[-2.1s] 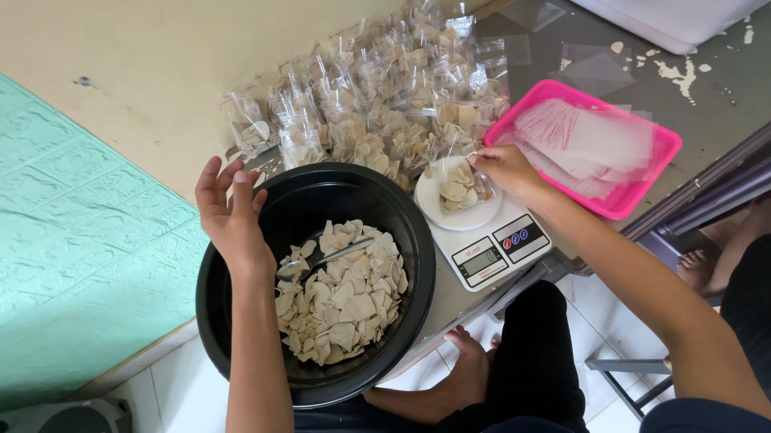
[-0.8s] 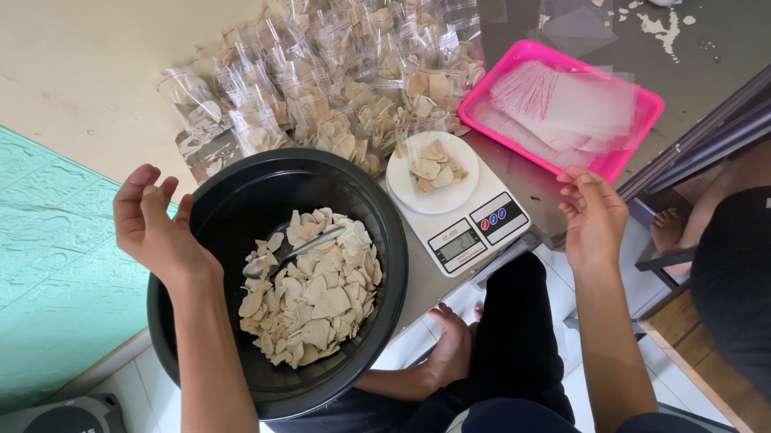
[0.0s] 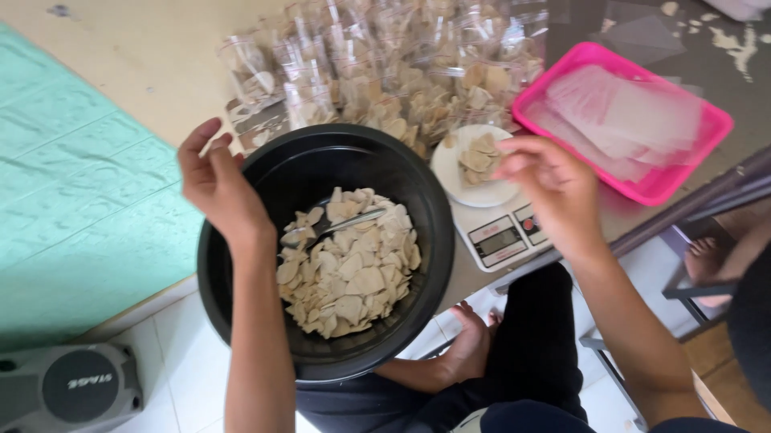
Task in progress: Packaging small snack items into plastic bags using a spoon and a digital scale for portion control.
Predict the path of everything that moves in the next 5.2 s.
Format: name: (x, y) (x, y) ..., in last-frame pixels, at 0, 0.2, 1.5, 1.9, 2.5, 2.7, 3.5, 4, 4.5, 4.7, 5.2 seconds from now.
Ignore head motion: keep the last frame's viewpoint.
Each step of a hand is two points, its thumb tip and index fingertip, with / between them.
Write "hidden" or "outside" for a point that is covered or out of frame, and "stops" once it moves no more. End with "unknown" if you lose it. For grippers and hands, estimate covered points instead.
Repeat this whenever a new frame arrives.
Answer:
clear plastic bag of chips: (478, 159) (478, 159) (478, 159) (478, 159) (478, 159) (478, 159) (491, 156) (488, 158) (492, 155) stops
metal spoon: (337, 226) (330, 229) (308, 191) (313, 204) (362, 134) (438, 83) (520, 91) (523, 89) (528, 92) (534, 93) (545, 83)
left hand: (219, 145)/(218, 125) (208, 148)/(204, 123) (185, 151)/(183, 126) (182, 151)/(182, 125) (235, 122)/(224, 102) (332, 112)/(331, 86) (469, 129)/(462, 118) (462, 125)/(450, 130) (472, 130)/(468, 128) (474, 130)/(471, 128) (482, 130)/(478, 123)
right hand: (507, 164)/(500, 145) (359, 218)/(363, 220) (301, 183)/(309, 188) (307, 191)/(315, 195) (386, 95)/(390, 98) (475, 43)/(481, 46) (548, 68)/(547, 72) (548, 67)/(547, 70) (547, 69)/(545, 73) (548, 74)/(546, 75) (564, 67)/(560, 68)

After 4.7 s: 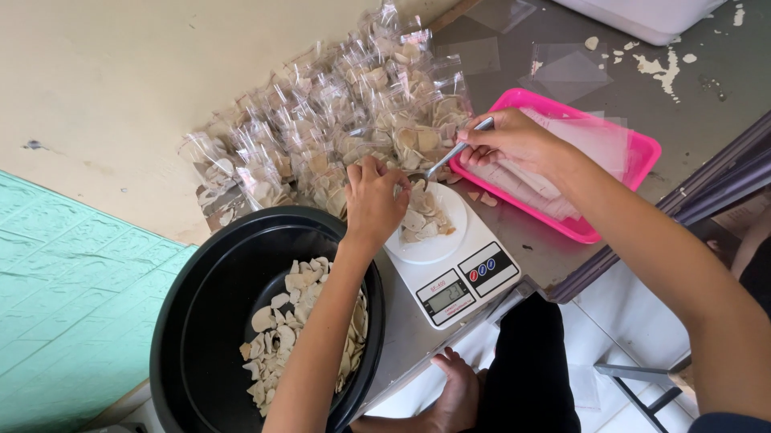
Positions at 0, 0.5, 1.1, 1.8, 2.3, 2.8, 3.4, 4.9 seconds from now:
clear plastic bag of chips: (424, 216) (423, 220) (415, 220) (415, 220) (415, 220) (413, 212) (290, 207) (171, 173)
metal spoon: (447, 158) (445, 153) (347, 199) (316, 298) (322, 295) stops
left hand: (405, 194)/(401, 192) (411, 193)/(405, 187) (260, 198)/(271, 186) (232, 227)/(244, 217) (255, 220)/(273, 212) (262, 223)/(274, 217) (319, 242)/(267, 186) (98, 402)/(109, 380)
right hand: (457, 138)/(459, 137) (463, 134)/(463, 134) (380, 159)/(374, 169) (325, 271)/(331, 267) (415, 166)/(409, 167) (420, 175)/(421, 170) (311, 145)/(309, 145) (200, 161)/(199, 163)

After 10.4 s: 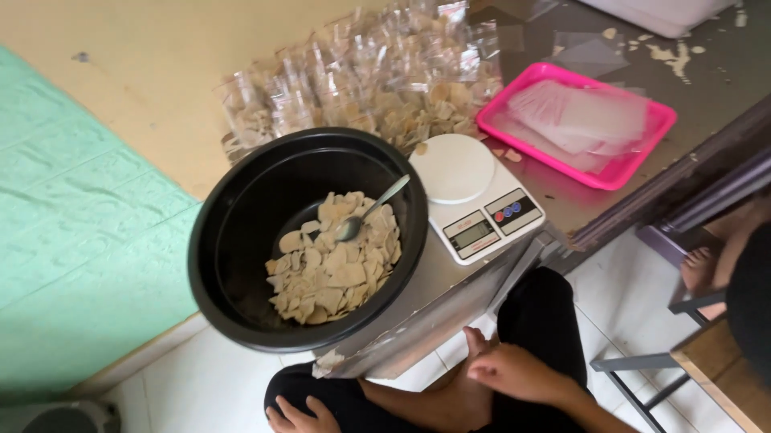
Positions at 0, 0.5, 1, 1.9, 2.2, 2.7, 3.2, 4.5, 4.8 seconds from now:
few loose chip pieces: (511, 155) (511, 155) (511, 155) (496, 148) (499, 150) (506, 151) (510, 161) (614, 62) (611, 59)
right hand: (469, 376)/(471, 382) (485, 152)/(480, 144) (419, 144)/(426, 145) (513, 153)/(507, 160) (510, 159)/(503, 165) (517, 159)/(512, 159) (522, 157)/(511, 165) (623, 69)/(607, 66) (607, 70)/(605, 75)

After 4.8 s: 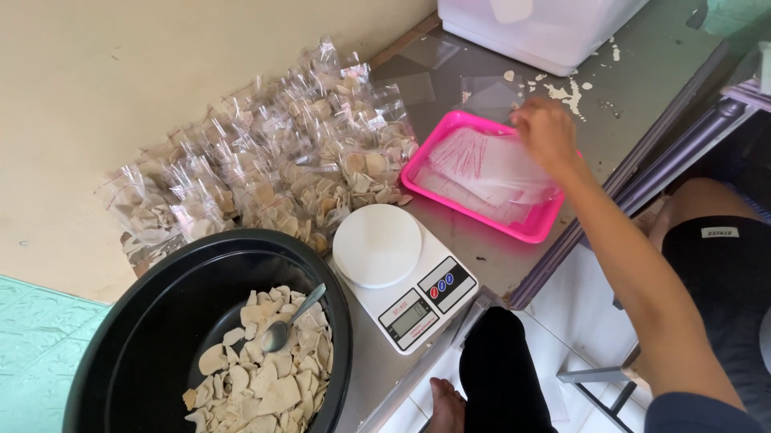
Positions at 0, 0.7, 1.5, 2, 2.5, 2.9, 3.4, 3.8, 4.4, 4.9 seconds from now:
empty clear plastic bag: (516, 135) (465, 123) (140, 274) (152, 286) (126, 261) (96, 245) (107, 248) (82, 249) (78, 257) (57, 250)
left hand: (428, 376)/(444, 379) outside/(459, 399) (106, 257)/(106, 249) (110, 258)/(93, 263) (105, 265)/(113, 268) (111, 261)/(108, 255) (83, 277)/(85, 282) (87, 272)/(77, 292) (86, 279)/(73, 279) (78, 269)/(75, 268)
right hand: (515, 120)/(514, 124) (471, 136)/(465, 133) (124, 209)/(128, 227) (137, 255)/(156, 247) (124, 235)/(110, 266) (108, 265)/(112, 276) (121, 263)/(117, 251) (112, 259)/(123, 266) (117, 269)/(81, 275) (118, 275)/(72, 250)

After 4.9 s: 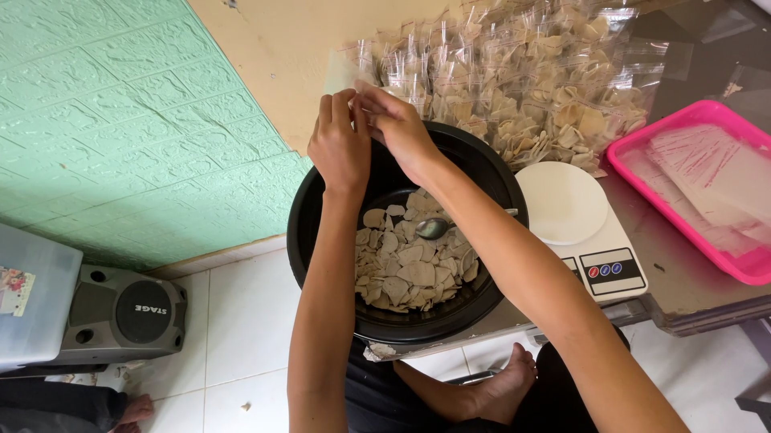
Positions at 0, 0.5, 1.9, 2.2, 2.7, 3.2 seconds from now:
empty clear plastic bag: (348, 79) (368, 68) (370, 76) (362, 86) (351, 100) (333, 108)
left hand: (352, 101)/(353, 99) (382, 104)/(386, 104) (384, 98)/(393, 78) (351, 89)/(362, 61) (322, 92)/(329, 59) (289, 92)/(300, 65)
right hand: (372, 119)/(354, 84) (381, 93)/(370, 61) (373, 98)/(372, 50) (372, 92)/(361, 55) (365, 111)/(351, 103) (478, 216)/(481, 206)

